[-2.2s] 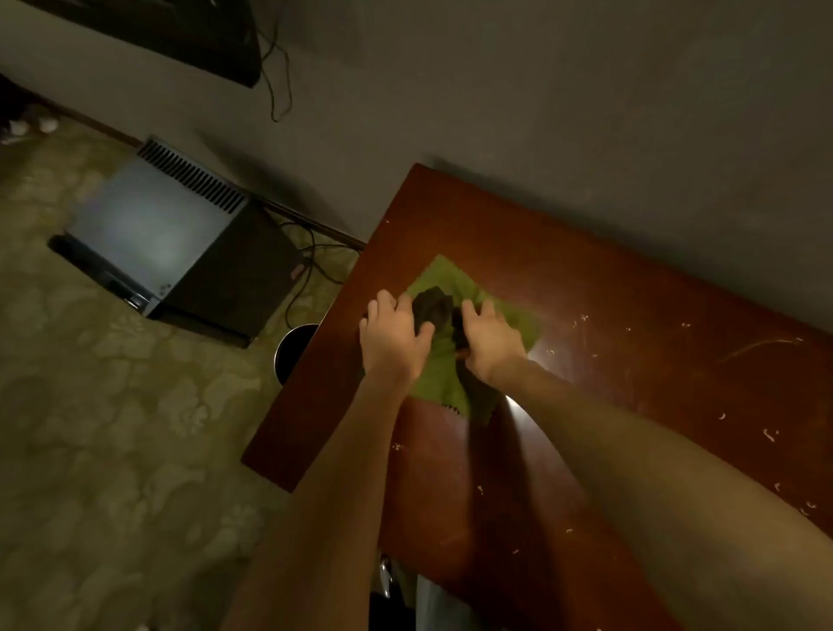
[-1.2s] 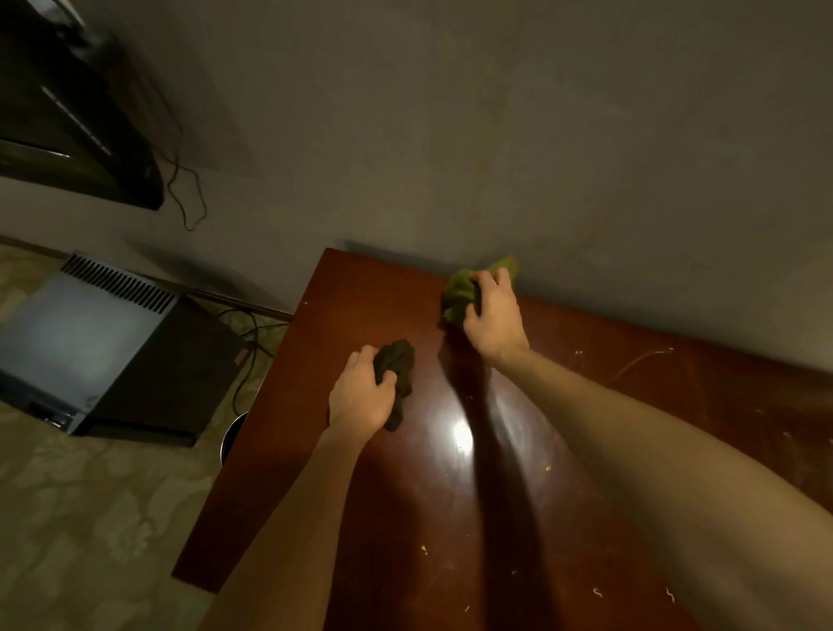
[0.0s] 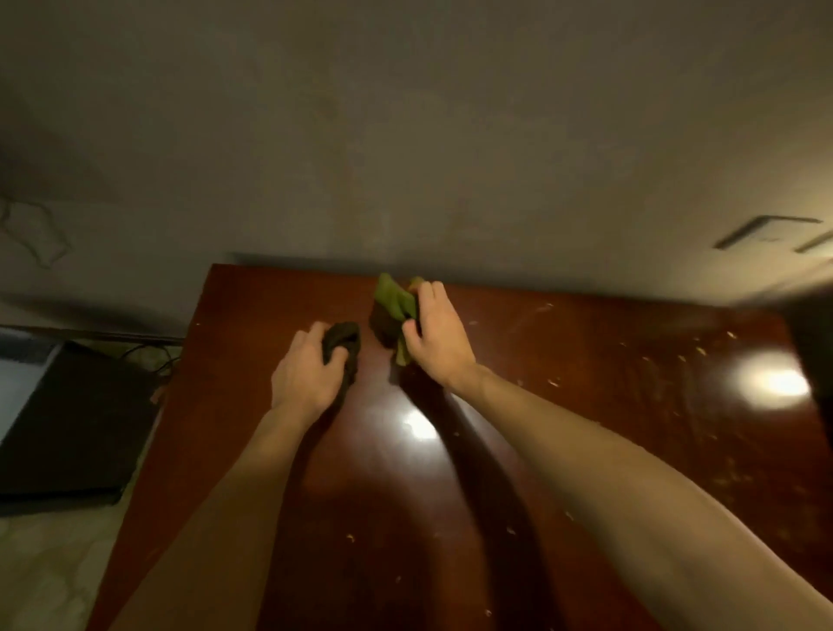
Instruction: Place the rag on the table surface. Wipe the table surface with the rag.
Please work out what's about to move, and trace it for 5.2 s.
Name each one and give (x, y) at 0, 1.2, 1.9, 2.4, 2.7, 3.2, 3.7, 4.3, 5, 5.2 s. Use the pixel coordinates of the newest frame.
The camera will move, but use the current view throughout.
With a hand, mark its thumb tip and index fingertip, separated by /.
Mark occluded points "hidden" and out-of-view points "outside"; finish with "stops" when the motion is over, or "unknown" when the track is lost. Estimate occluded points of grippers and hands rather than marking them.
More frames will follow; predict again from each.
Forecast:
dark olive-brown rag: (341, 351) (737, 401) (438, 335) (270, 352) (244, 358) (262, 385) (288, 353) (234, 353) (258, 345) (262, 323)
light green cloth: (400, 312) (829, 537) hidden hidden hidden hidden hidden hidden hidden hidden
left hand: (341, 344)/(331, 334) (742, 407)/(735, 387) (415, 329)/(394, 311) (241, 339)/(231, 353) (255, 371)/(242, 326) (247, 363)/(241, 372) (208, 392)/(191, 374) (199, 391)/(184, 376) (205, 391)/(188, 377) (207, 393)/(186, 377)
right hand: (413, 323)/(413, 301) (828, 494)/(824, 475) (459, 319)/(460, 322) (301, 308)/(302, 312) (267, 360)/(238, 347) (283, 363)/(280, 350) (223, 357)/(270, 327) (194, 373)/(186, 348) (220, 357)/(211, 328) (225, 323)/(221, 296)

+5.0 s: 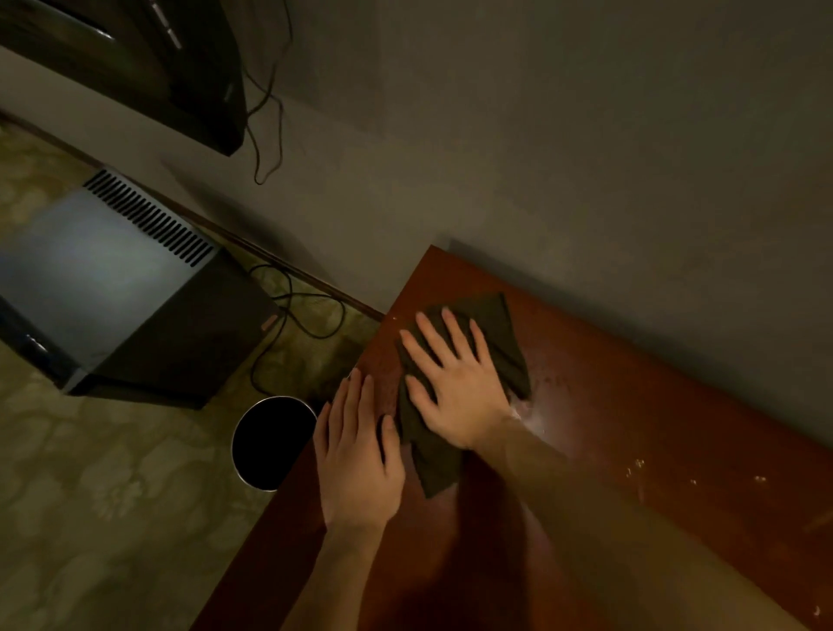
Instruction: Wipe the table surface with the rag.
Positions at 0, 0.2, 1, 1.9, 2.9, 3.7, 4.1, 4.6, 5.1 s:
dark olive-brown rag: (459, 380) (468, 348) (501, 407) (499, 425) (470, 375) (466, 389) (445, 369) (437, 463) (384, 462)
left hand: (384, 417)/(365, 383) (385, 419)/(364, 382) (387, 423)/(363, 384) (385, 418)/(363, 380) (383, 419)/(364, 382) (379, 420)/(365, 381) (371, 419)/(361, 378) (331, 449)/(320, 401) (221, 550)/(234, 584)
right hand: (412, 376)/(409, 330) (428, 332)/(430, 292) (448, 417)/(450, 369) (453, 402)/(459, 356) (437, 338)/(450, 300) (431, 350)/(443, 314) (394, 370)/(392, 327) (391, 431)/(395, 383) (327, 485)/(320, 430)

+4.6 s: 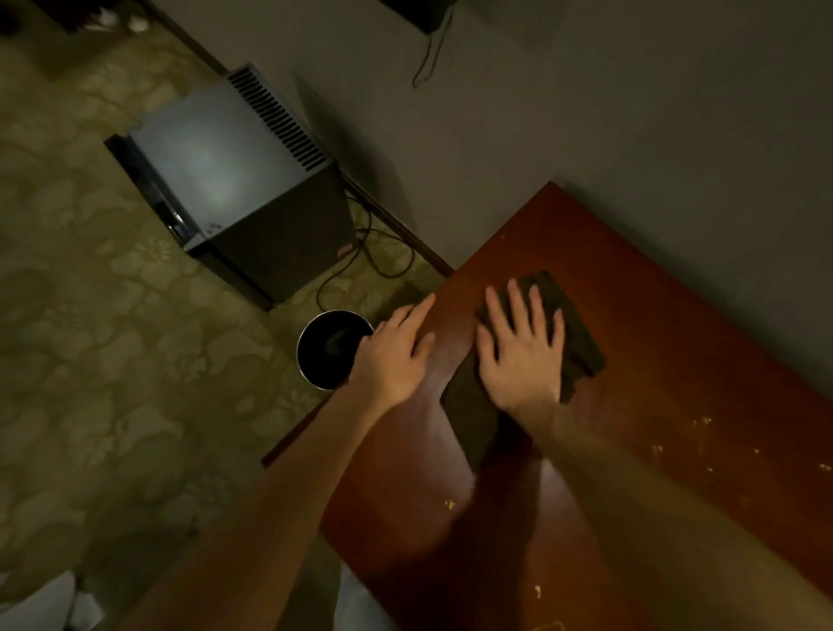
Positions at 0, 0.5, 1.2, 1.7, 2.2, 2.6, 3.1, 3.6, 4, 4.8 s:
dark olive-brown rag: (517, 367) (475, 350) (355, 433) (357, 468) (414, 471) (460, 469) (504, 444) (535, 407) (540, 413) (606, 325)
left hand: (428, 330)/(427, 288) (326, 381)/(325, 416) (278, 382)/(296, 411) (313, 381)/(321, 404) (330, 387)/(313, 360) (397, 415)/(400, 370) (408, 417)/(419, 378) (407, 417)/(417, 376) (411, 418)/(420, 375) (505, 328)/(515, 291)
right hand: (483, 329)/(494, 291) (422, 355)/(423, 311) (297, 444)/(302, 392) (307, 507)/(303, 453) (365, 486)/(364, 431) (411, 464)/(425, 413) (456, 430)/(481, 384) (487, 390)/(510, 347) (493, 388)/(515, 344) (570, 305)/(589, 273)

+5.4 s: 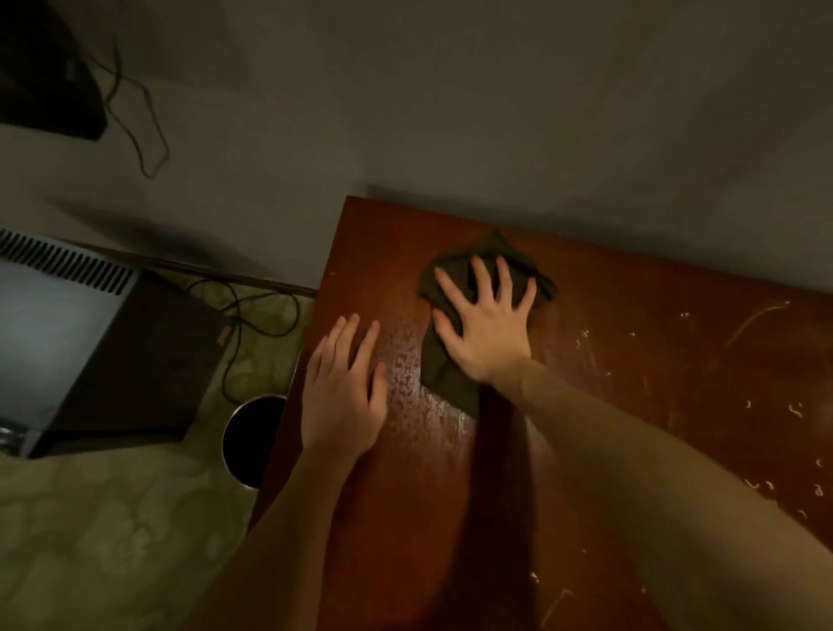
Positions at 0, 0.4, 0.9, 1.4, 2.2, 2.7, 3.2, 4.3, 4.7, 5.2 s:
dark olive-brown rag: (479, 319) (496, 383) (522, 311) (423, 434) (418, 568) (445, 609) (602, 629) (609, 535) (575, 465) (548, 488)
left hand: (379, 364)/(368, 322) (378, 363)/(368, 321) (379, 360)/(368, 322) (386, 368)/(373, 323) (382, 463)/(385, 406) (410, 494)/(435, 458) (529, 582)/(551, 550) (485, 431)/(473, 385) (479, 427)/(472, 382) (474, 422)/(469, 382)
right hand: (438, 313)/(443, 273) (449, 398)/(459, 353) (483, 296)/(500, 260) (359, 467)/(368, 427) (366, 618)/(363, 558) outside/(382, 605) outside/(547, 605) (563, 537)/(570, 483) (532, 440)/(555, 397) (506, 457)/(508, 406)

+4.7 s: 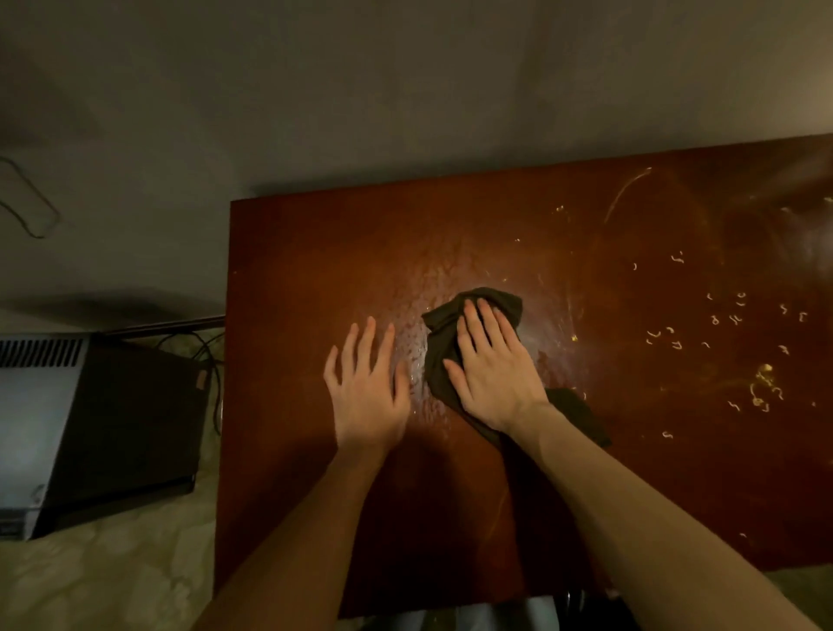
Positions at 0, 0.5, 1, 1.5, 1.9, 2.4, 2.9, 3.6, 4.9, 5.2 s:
dark olive-brown rag: (495, 368) (471, 394) (509, 374) (493, 297) (537, 303) (494, 261) (532, 308) (540, 299) (546, 250) (486, 303)
left hand: (398, 362)/(385, 327) (393, 360)/(383, 328) (394, 361)/(384, 334) (437, 273)/(422, 245) (440, 272)/(422, 242) (434, 271)/(424, 244) (434, 272)/(422, 241) (435, 269)/(422, 241) (528, 237)/(515, 202) (419, 300)/(399, 269)
right hand: (448, 358)/(465, 317) (428, 379)/(420, 337) (483, 365)/(503, 330) (466, 262)/(473, 230) (524, 283)/(556, 259) (478, 226)/(495, 193) (516, 288)/(545, 263) (528, 278)/(559, 255) (512, 251)/(510, 212) (456, 316)/(447, 279)

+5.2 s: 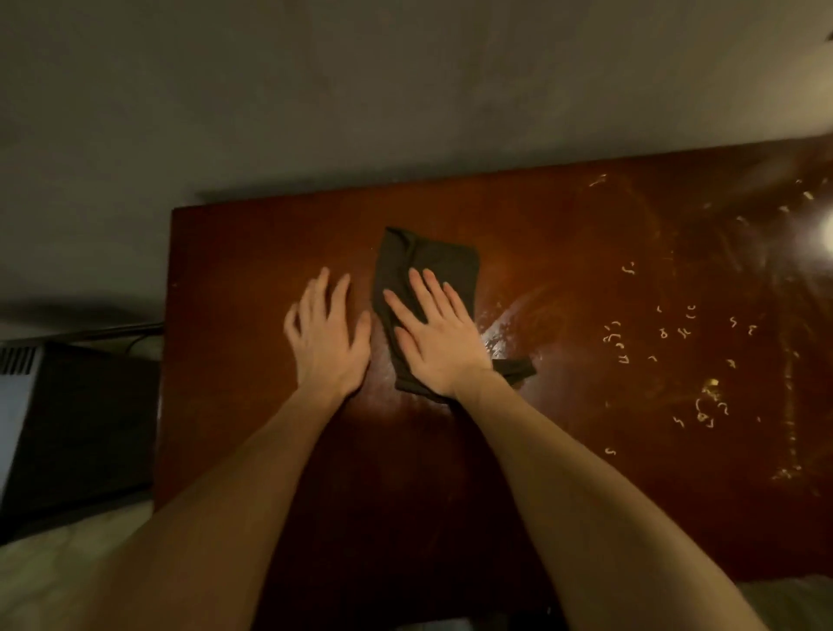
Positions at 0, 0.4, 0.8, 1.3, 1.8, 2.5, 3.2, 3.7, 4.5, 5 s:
dark olive-brown rag: (432, 315) (464, 328) (322, 354) (429, 429) (422, 523) (564, 483) (528, 479) (610, 532) (680, 491) (655, 482)
left hand: (363, 312)/(345, 280) (282, 372)/(264, 333) (274, 366)/(266, 331) (273, 395)/(259, 347) (356, 473)/(360, 421) (500, 480)/(521, 439) (502, 512)/(527, 472) (584, 575)/(605, 528) (623, 511)/(645, 473) (557, 442)/(535, 374)
right hand: (400, 329)/(393, 290) (427, 314)/(432, 276) (273, 376)/(279, 333) (406, 441)/(401, 397) (394, 559)/(378, 508) (530, 513)/(500, 472) (553, 531)/(583, 498) (626, 579)/(679, 583) (658, 477)/(706, 469) (625, 459)/(686, 466)

